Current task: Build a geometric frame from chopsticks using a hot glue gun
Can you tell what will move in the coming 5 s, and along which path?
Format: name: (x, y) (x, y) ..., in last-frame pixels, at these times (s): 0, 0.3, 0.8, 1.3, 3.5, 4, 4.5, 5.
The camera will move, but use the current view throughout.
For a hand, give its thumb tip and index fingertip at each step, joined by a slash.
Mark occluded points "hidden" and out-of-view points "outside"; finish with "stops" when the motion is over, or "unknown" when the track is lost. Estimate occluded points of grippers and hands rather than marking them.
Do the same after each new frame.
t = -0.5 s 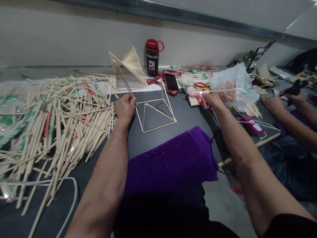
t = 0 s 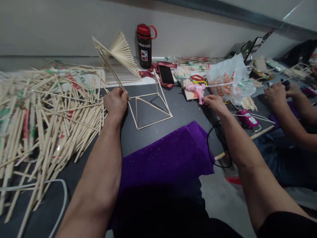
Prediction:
pink hot glue gun: (198, 91) (199, 91) (191, 95) (173, 103) stops
square-based chopstick frame: (150, 106) (150, 106) (150, 106) (151, 108) (156, 104) (155, 104) (155, 103) (157, 100)
pair of wooden chopsticks: (113, 73) (117, 73) (117, 73) (122, 77) (133, 85) (131, 84) (131, 83) (133, 80)
right hand: (202, 99)/(201, 102) (203, 101)/(202, 103) (173, 99)/(171, 103) (153, 128)/(155, 130) (132, 89)/(131, 92) (130, 89)/(128, 93) (130, 89)/(125, 92) (132, 89)/(128, 90)

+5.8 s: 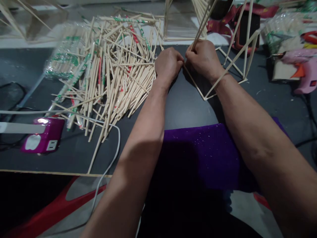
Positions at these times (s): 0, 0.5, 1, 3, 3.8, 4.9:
pair of wooden chopsticks: (202, 26) (201, 26) (203, 25) hidden (210, 19) (205, 21)

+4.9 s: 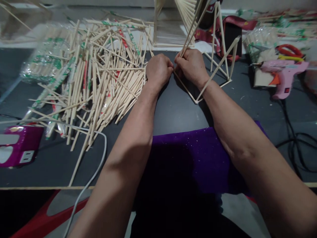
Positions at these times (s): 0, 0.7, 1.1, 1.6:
pair of wooden chopsticks: (192, 32) (193, 22) (195, 22) (196, 25)

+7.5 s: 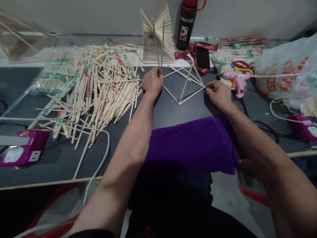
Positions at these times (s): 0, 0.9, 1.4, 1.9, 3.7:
square-based chopstick frame: (184, 83) (178, 90) (177, 92) stops
right hand: (207, 90)/(205, 87) (199, 102)/(196, 103) (193, 91)/(190, 94) (164, 76)/(159, 73) (161, 75)/(157, 76)

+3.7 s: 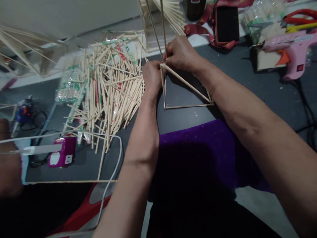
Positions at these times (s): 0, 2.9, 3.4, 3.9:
pair of wooden chopsticks: (159, 30) (163, 27) (163, 23) (163, 22)

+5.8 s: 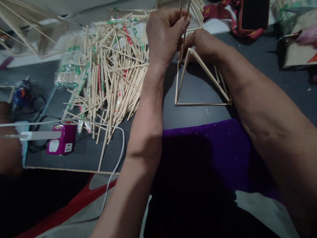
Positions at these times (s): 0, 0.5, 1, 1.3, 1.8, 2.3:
pink hot glue gun: (309, 37) (309, 37) (309, 37) outside outside hidden
pair of wooden chopsticks: (183, 19) (187, 9) outside outside outside outside
left hand: (193, 17)/(187, 33) (180, 23)/(181, 39) (190, 11)/(183, 31) (191, 11)/(183, 31) (187, 17)/(183, 31) (185, 17)/(182, 33)
right hand: (185, 62)/(179, 61) (189, 58)/(185, 58) unknown

